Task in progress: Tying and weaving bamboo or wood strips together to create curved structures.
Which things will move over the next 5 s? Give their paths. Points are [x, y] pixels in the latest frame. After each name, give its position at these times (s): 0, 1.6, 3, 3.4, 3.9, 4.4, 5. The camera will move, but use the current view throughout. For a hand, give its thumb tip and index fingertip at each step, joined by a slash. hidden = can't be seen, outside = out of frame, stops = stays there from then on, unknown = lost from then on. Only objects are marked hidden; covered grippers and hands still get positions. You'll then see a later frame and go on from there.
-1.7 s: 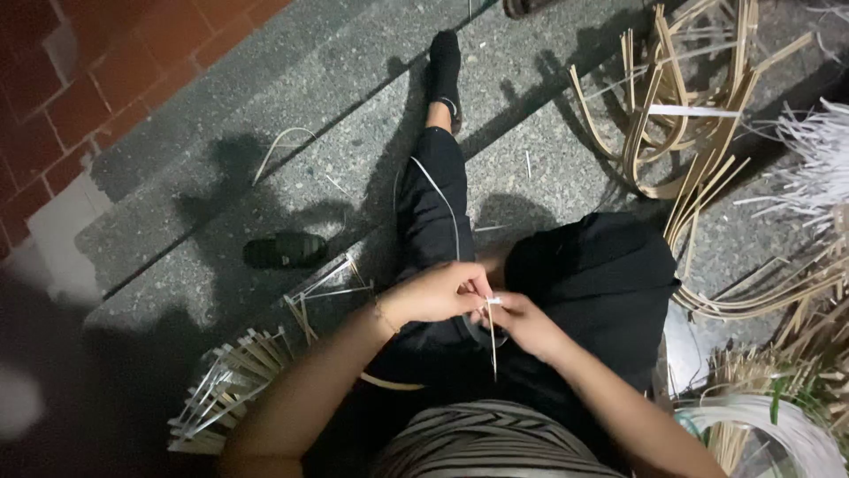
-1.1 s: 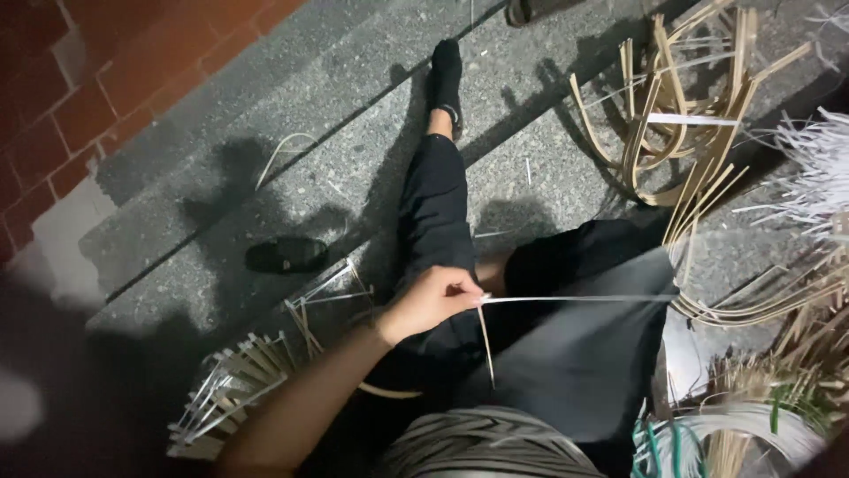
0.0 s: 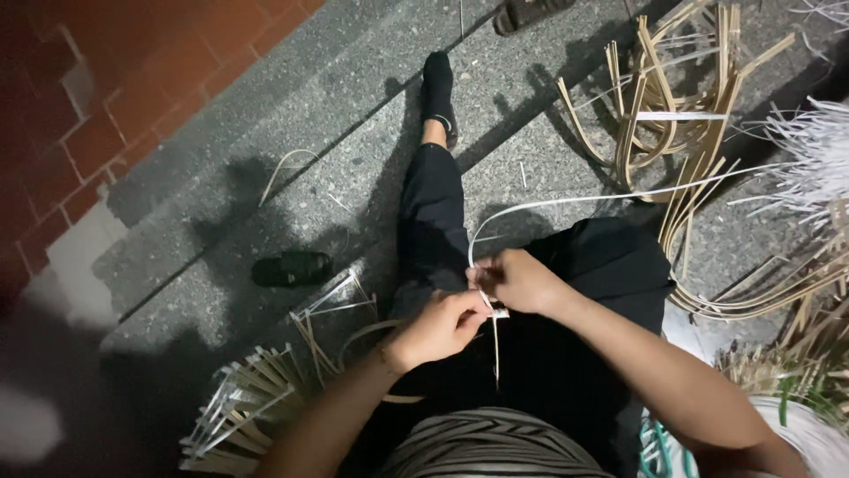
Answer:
curved bamboo frame with crossbar: [496, 352] [484, 315] [472, 326] [479, 332] [456, 311] [481, 324] [492, 354]
long white binding strip: [531, 204] [583, 254] [449, 280] [422, 329] [452, 301] [456, 301] [465, 310]
left hand: [484, 316]/[486, 312] [452, 269]/[453, 273] [424, 302]/[431, 284] [424, 307]/[420, 302] [425, 303]/[419, 300] [428, 310]/[420, 306] [442, 323]/[444, 320]
right hand: [474, 280]/[475, 285] [600, 345]/[604, 311] [476, 275]/[471, 280] [426, 346]/[434, 363] [485, 320]/[471, 323] [493, 314]/[478, 315] [489, 295]/[472, 270]

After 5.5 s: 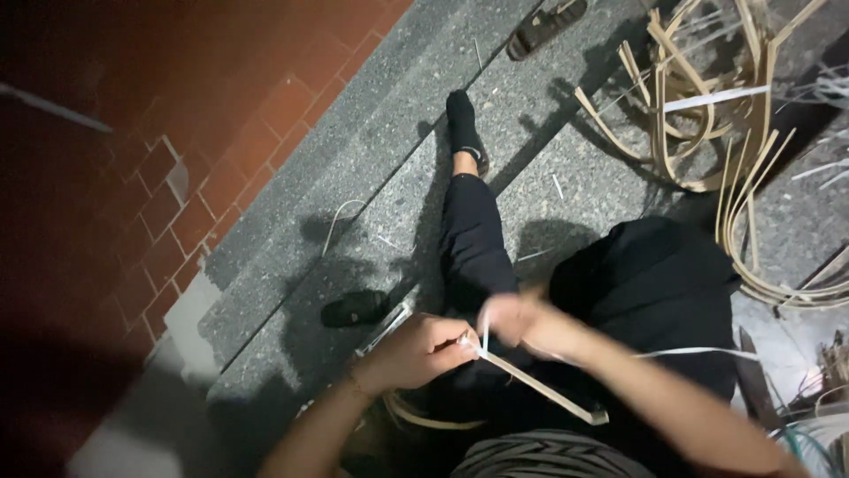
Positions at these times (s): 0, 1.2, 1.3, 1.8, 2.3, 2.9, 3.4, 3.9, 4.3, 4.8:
curved bamboo frame with crossbar: [531, 382] [522, 369] [516, 340] [534, 363] [538, 383] [522, 370] [532, 387] [532, 396] [518, 352] [510, 346]
long white binding strip: [486, 332] [487, 348] [489, 377] [546, 309] [506, 354] [498, 337] [594, 303] [578, 335] [493, 369] [563, 388]
left hand: [472, 349]/[469, 351] [474, 358]/[461, 354] [475, 343]/[461, 342] [484, 357]/[479, 354] [491, 366]/[491, 358] [481, 373]/[466, 361] [482, 366]/[473, 362] [486, 381]/[476, 373] [483, 340]/[484, 339] [473, 336]/[464, 334]
right hand: [493, 326]/[489, 340] [512, 369]/[509, 371] [511, 424]/[505, 427] [640, 286]/[615, 268] [533, 352]/[512, 322] [520, 331]/[512, 342] [492, 355]/[496, 367] [507, 363]/[503, 365] [519, 427]/[509, 408] [796, 383]/[769, 362]

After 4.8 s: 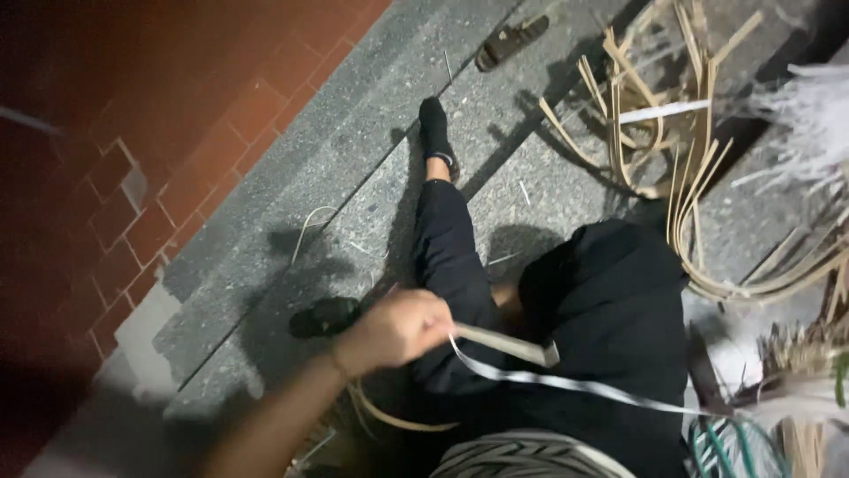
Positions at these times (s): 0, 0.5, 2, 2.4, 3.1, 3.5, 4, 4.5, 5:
curved bamboo frame with crossbar: [491, 340] [520, 414] [514, 379] [513, 375] [488, 340] [506, 354] [493, 346] [507, 350] [512, 370]
long white binding strip: [544, 380] [566, 392] [489, 340] [580, 388] [513, 355] [502, 324] [521, 358] [496, 375] [497, 382]
left hand: [454, 331]/[446, 329] [482, 389]/[471, 386] [478, 364]/[459, 367] [478, 376]/[464, 368] [472, 335]/[462, 340] [479, 342]/[467, 348] [483, 348]/[471, 345] [483, 351]/[472, 353] [488, 367]/[480, 369]
right hand: [760, 367]/[735, 348] [496, 371]/[496, 386] [502, 342]/[496, 345] [490, 328]/[479, 328] [518, 369]/[507, 362] [532, 328]/[522, 332] [534, 372]/[518, 371] [522, 409]/[503, 409] [508, 401]/[495, 410]

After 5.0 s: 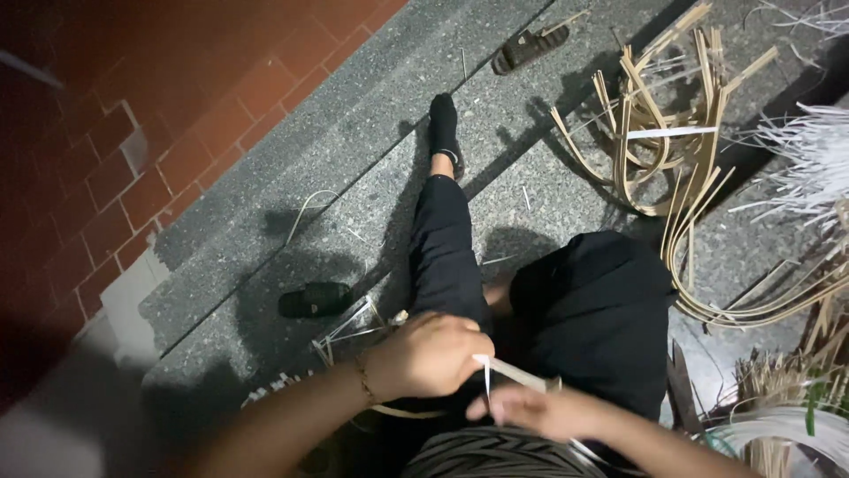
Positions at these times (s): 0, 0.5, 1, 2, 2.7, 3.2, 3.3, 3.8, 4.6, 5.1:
curved bamboo frame with crossbar: [504, 369] [498, 374] [497, 381] [495, 385] [497, 378] [489, 381] [494, 389] [390, 332] [388, 334] [394, 337]
long white binding strip: [487, 380] [581, 409] [514, 378] [491, 393] [490, 400] [500, 384] [545, 393] [588, 315] [491, 395] [497, 399]
left hand: [480, 364]/[471, 366] [481, 376]/[469, 369] [484, 392]/[472, 380] [486, 384]/[477, 382] [485, 379]/[474, 379] [491, 396]/[486, 386] [494, 405]/[484, 393] [486, 373]/[472, 367] [488, 381]/[475, 379] [493, 392]/[485, 390]
right hand: [496, 399]/[482, 408] [497, 357]/[493, 363] [506, 373]/[487, 365] [504, 404]/[492, 410] [507, 417]/[492, 421] [508, 397]/[499, 400] [511, 380]/[494, 379] [517, 403]/[511, 408] [512, 415]/[493, 417] [509, 418]/[494, 421]

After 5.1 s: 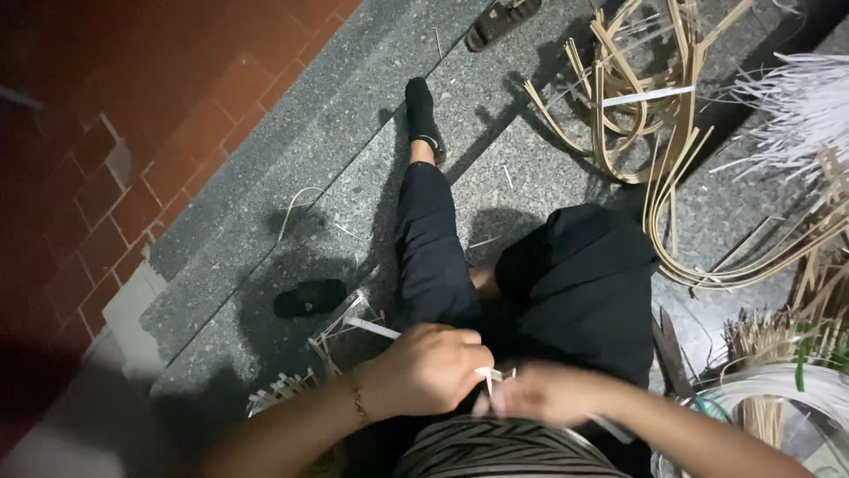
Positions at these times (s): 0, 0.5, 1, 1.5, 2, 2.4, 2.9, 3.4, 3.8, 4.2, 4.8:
curved bamboo frame with crossbar: [382, 331] [383, 321] [378, 322] [390, 310] [362, 359] [408, 389] [438, 366] [414, 268] [401, 332] [397, 332] [392, 337]
long white binding strip: [490, 384] [500, 370] [492, 366] [494, 353] [367, 262] [382, 238] [424, 281] [421, 264] [491, 290] [495, 272] [491, 396]
left hand: [484, 377]/[476, 376] [487, 385]/[481, 374] [484, 357]/[472, 357] [492, 363]/[489, 353] [413, 292]/[416, 290] [407, 273]/[416, 265] [466, 286]/[469, 282] [471, 292]/[473, 284] [461, 323]/[467, 340] [507, 325]/[510, 322] [485, 325]/[487, 316]
right hand: [504, 401]/[490, 405] [502, 382]/[494, 380] [508, 392]/[510, 400] [518, 365]/[513, 366] [544, 301]/[538, 273] [499, 308]/[494, 271] [491, 301]/[478, 279] [492, 303]/[483, 289] [491, 357]/[488, 362] [516, 300]/[513, 310] [506, 387]/[491, 369]

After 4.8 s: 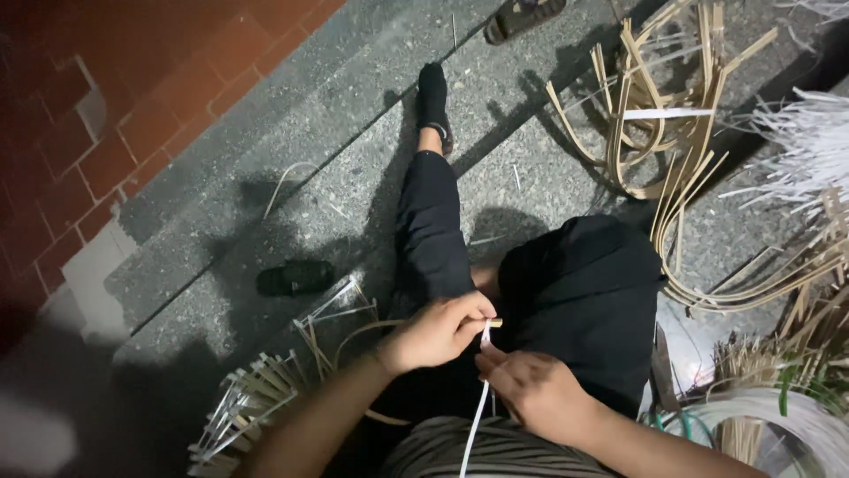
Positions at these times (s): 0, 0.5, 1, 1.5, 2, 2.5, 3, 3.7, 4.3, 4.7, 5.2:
curved bamboo frame with crossbar: [385, 324] [391, 312] [393, 315] [393, 318] [394, 325] [392, 328] [378, 329] [387, 340] [386, 339] [384, 339] [380, 342]
long white binding strip: [483, 392] [488, 373] [479, 276] [526, 348] [501, 320] [515, 327] [486, 347] [492, 285] [514, 298] [500, 315] [497, 315]
left hand: [482, 319]/[484, 310] [485, 324]/[490, 315] [489, 334]/[503, 330] [490, 323]/[502, 313] [508, 343]/[504, 336] [498, 335]/[502, 310] [494, 336]/[489, 329] [500, 346]/[500, 331] [492, 316]/[486, 314] [490, 318]/[486, 317] [488, 322]/[487, 318]
right hand: [499, 383]/[485, 364] [522, 337]/[508, 326] [501, 306]/[493, 338] [528, 360]/[521, 355] [509, 326]/[504, 344] [517, 353]/[512, 346] [519, 351]/[509, 329] [498, 314]/[485, 326] [519, 310]/[513, 306] [502, 326]/[500, 319] [496, 330]/[505, 304]

